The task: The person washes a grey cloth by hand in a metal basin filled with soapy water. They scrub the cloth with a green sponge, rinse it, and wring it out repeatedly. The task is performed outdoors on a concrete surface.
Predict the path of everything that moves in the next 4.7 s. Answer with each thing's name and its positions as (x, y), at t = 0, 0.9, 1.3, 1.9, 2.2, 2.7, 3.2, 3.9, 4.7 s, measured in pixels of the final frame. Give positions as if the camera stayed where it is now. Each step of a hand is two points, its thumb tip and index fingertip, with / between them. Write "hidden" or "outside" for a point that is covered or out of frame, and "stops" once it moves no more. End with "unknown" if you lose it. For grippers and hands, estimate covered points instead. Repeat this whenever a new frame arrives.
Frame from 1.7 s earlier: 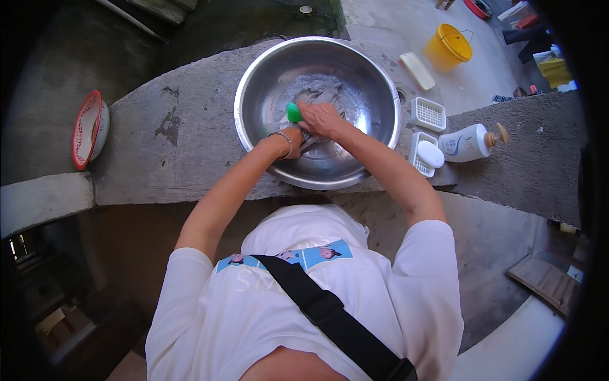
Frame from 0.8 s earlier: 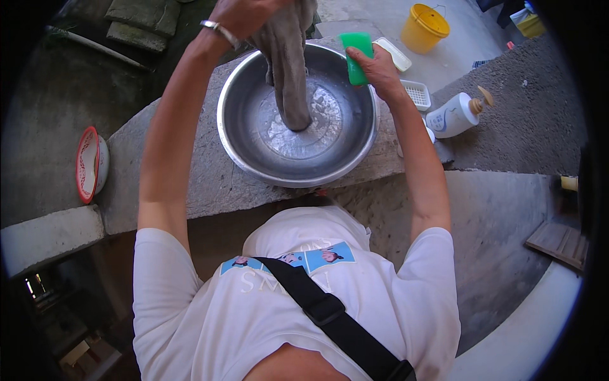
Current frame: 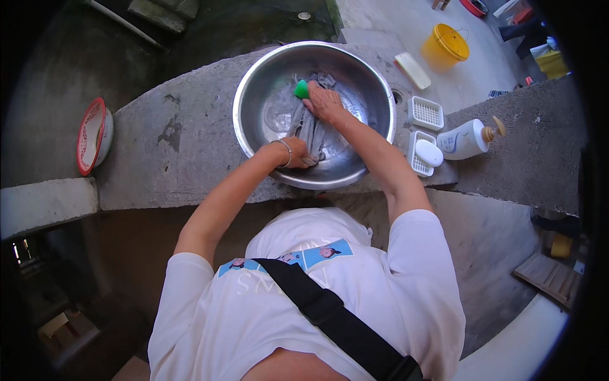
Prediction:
grey cloth: (308, 126) (314, 124) (315, 127) (313, 132) (306, 141) (305, 135) (312, 129) (312, 139) (314, 130)
green soap bar (sponge-like block): (304, 90) (337, 83) (314, 86) (330, 92) (336, 85) (313, 100) (326, 89) (300, 107) (376, 79)
left hand: (304, 168)/(309, 161) (305, 117)/(311, 112) (304, 158)/(307, 158) (312, 145)/(303, 139) (312, 112)/(303, 111) (294, 132)/(287, 124) (303, 131)/(298, 119) (296, 149)/(294, 146) (296, 150)/(293, 146)
right hand: (303, 106)/(309, 94) (327, 81)/(338, 82) (315, 104)/(322, 91) (324, 92)/(336, 86) (330, 80)/(334, 86) (308, 103)/(318, 94) (323, 91)/(335, 85) (305, 120)/(310, 103) (380, 70)/(368, 76)

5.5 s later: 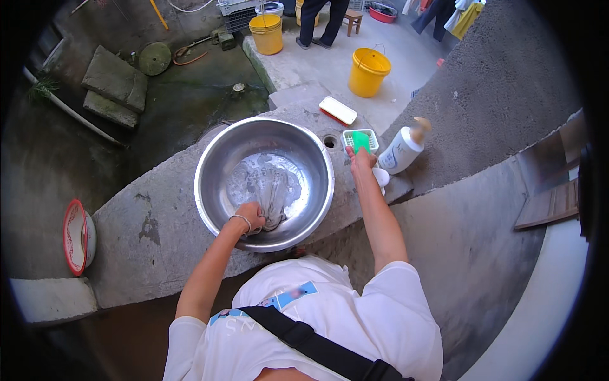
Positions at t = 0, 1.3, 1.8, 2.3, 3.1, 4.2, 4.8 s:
grey cloth: (270, 195) (255, 201) (267, 208) (259, 208) (261, 218) (269, 205) (270, 206)
left hand: (262, 219)/(257, 215) (232, 183)/(232, 185) (246, 171)/(258, 176) (251, 190)/(249, 190) (243, 177)/(255, 176) (257, 177)/(265, 178) (252, 178)/(264, 183)
right hand: (361, 147)/(363, 147) (258, 185)/(264, 184) (240, 167)/(244, 170) (249, 184)/(256, 186) (238, 183)/(242, 181) (252, 161)/(257, 171) (258, 166)/(256, 163)

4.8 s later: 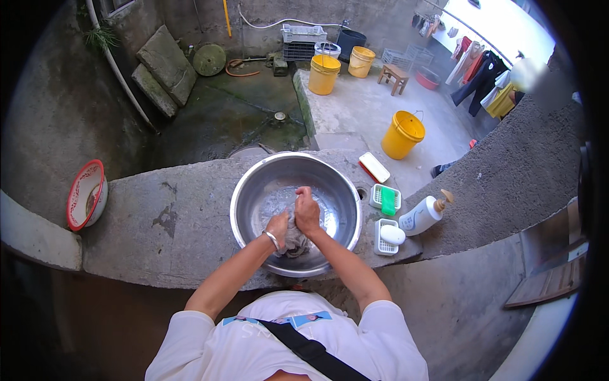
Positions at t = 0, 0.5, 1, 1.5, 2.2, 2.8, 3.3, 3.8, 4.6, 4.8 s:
grey cloth: (294, 236) (288, 221) (287, 245) (291, 221) (294, 234) (295, 229) (294, 231) (288, 224) (287, 242) (291, 231)
left hand: (284, 206)/(294, 214) (277, 196)/(278, 203) (279, 200)/(290, 208) (279, 211)/(270, 215) (285, 202)/(292, 207) (281, 216)/(274, 218) (283, 198)/(291, 206) (280, 195)/(283, 199) (276, 201)/(287, 206) (281, 203)/(288, 211)
right hand: (296, 197)/(294, 194) (301, 192)/(301, 198) (280, 199)/(282, 205) (302, 204)/(300, 201) (285, 199)/(286, 204) (286, 212)/(290, 211) (284, 193)/(289, 201) (286, 201)/(288, 206) (276, 204)/(277, 209) (291, 192)/(292, 197)

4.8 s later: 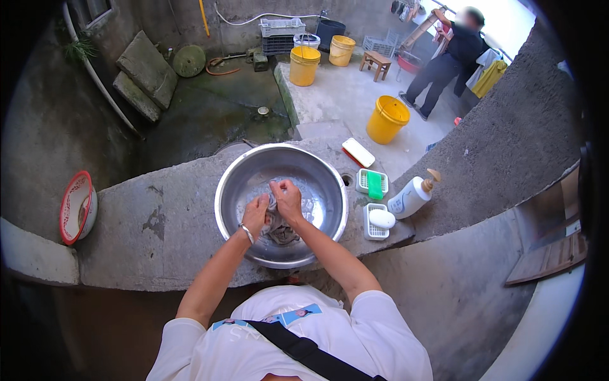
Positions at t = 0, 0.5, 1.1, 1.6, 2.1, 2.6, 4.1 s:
grey cloth: (277, 223) (270, 232) (278, 226) (273, 224) (273, 234) (276, 226) (269, 233)
left hand: (265, 195)/(273, 203) (257, 195)/(266, 202) (263, 194)/(273, 197) (249, 191)/(260, 194) (252, 188)/(262, 198) (264, 195)/(273, 199) (255, 189)/(264, 200)
right hand: (273, 184)/(275, 188) (259, 195)/(262, 202) (265, 185)/(266, 196) (254, 196)/(260, 199) (255, 194)/(258, 201) (266, 188)/(269, 197) (260, 191)/(263, 198)

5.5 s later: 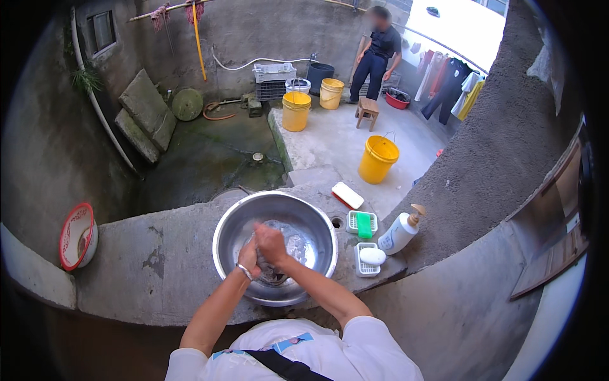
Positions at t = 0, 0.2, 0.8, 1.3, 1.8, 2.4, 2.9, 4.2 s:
grey cloth: (269, 267) (266, 265) (269, 248) (263, 278) (266, 266) (265, 255) (267, 273) (273, 267)
left hand: (255, 233)/(265, 236) (252, 233)/(262, 238) (253, 237)/(253, 244) (253, 236)/(263, 241) (248, 232)/(256, 242) (251, 232)/(255, 241) (255, 235)/(265, 238) (263, 235)/(273, 239)
right hand: (254, 233)/(255, 235) (253, 232)/(255, 235) (278, 233)/(276, 227) (253, 234)/(254, 239) (257, 238)/(263, 245) (275, 236)/(272, 231) (255, 236)/(256, 238) (262, 227)/(266, 233)

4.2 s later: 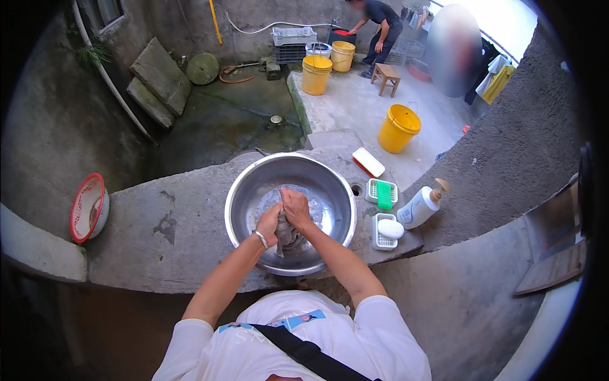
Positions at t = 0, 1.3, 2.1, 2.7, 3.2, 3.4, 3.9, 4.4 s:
grey cloth: (287, 233) (284, 217) (286, 233) (285, 229) (284, 230) (281, 227) (277, 236) (281, 231)
left hand: (279, 200)/(289, 204) (271, 207)/(271, 215) (275, 200)/(285, 205) (272, 195)/(280, 202) (269, 195)/(278, 205) (274, 210)/(273, 212) (269, 193)/(280, 205) (272, 198)/(282, 205)
right hand: (278, 191)/(282, 198) (287, 193)/(288, 195) (272, 197)/(279, 196) (268, 208)/(272, 210) (275, 202)/(280, 208) (279, 215)/(286, 211) (270, 200)/(272, 200) (275, 196)/(280, 200)

